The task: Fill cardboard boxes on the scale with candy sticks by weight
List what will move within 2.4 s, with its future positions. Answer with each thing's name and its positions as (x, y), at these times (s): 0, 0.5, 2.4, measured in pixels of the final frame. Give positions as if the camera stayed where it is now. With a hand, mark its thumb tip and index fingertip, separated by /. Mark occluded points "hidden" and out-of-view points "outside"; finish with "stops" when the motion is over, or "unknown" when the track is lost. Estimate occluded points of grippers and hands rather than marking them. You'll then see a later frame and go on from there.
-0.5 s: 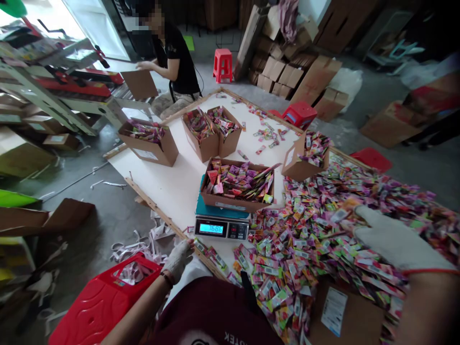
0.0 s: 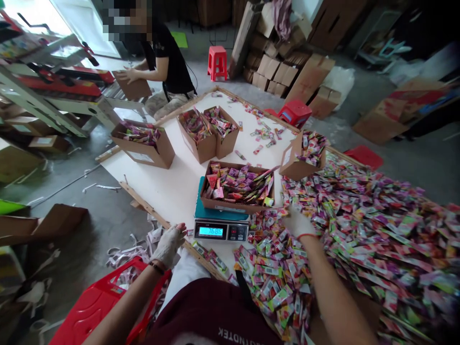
left hand: (181, 225)/(183, 225) (192, 237)/(193, 237) (171, 191)/(168, 189)

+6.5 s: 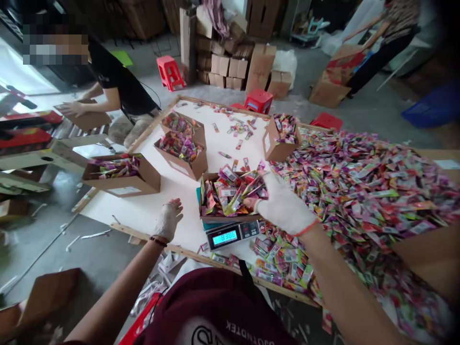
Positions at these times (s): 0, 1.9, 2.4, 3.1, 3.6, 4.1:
handful of candy sticks: hidden (330, 187) (299, 177) (355, 192) (321, 176) hidden
left hand: (171, 200)/(180, 200) (178, 244)/(181, 241) (183, 235)/(185, 232) (180, 237)/(182, 234) (182, 235)/(184, 233) (182, 223)/(184, 222)
right hand: (247, 197)/(257, 173) (341, 197)/(326, 184) (300, 190)/(292, 186) (337, 200)/(343, 207) (294, 183)/(299, 186) (321, 204)/(322, 191)

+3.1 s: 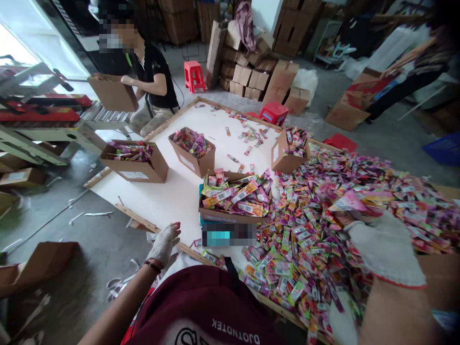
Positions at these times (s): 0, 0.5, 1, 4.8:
handful of candy sticks: (354, 206) (321, 185) hidden hidden
left hand: (177, 225)/(180, 224) (179, 224)/(181, 223) (181, 213)/(183, 212) (186, 192)/(194, 193)
right hand: (334, 211)/(340, 220) (294, 189)/(299, 193) (319, 216)/(323, 204) (285, 183)/(284, 177)

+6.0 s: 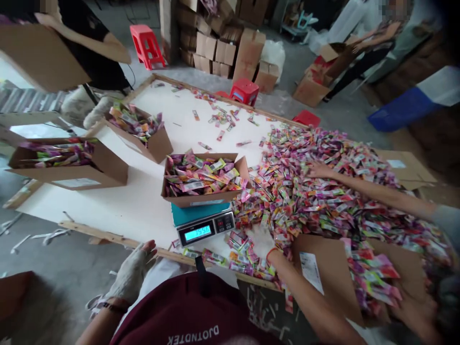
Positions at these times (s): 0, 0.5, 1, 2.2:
left hand: (149, 244)/(153, 242) (162, 246)/(163, 243) (146, 245)/(150, 243) (158, 235)/(160, 235)

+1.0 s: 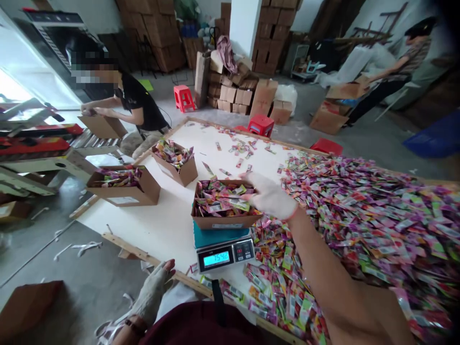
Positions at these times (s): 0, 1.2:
left hand: (171, 262)/(174, 261) (182, 253)/(183, 254)
right hand: (246, 196)/(241, 182) (292, 200)/(292, 198)

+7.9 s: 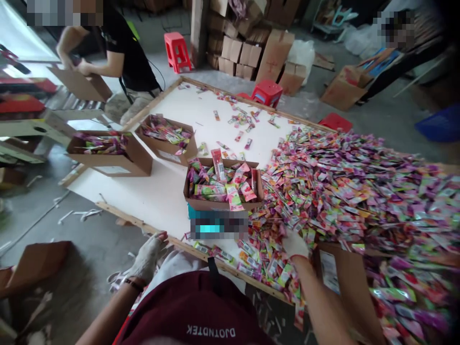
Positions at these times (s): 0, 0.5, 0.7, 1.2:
small bunch of candy sticks: (282, 230) (236, 182) hidden hidden
left hand: (164, 235)/(165, 234) (173, 237)/(176, 234) (160, 246)/(162, 242) unknown
right hand: (286, 240)/(282, 234) (247, 191)/(239, 176) (269, 204)/(275, 195) (299, 217)/(296, 217)

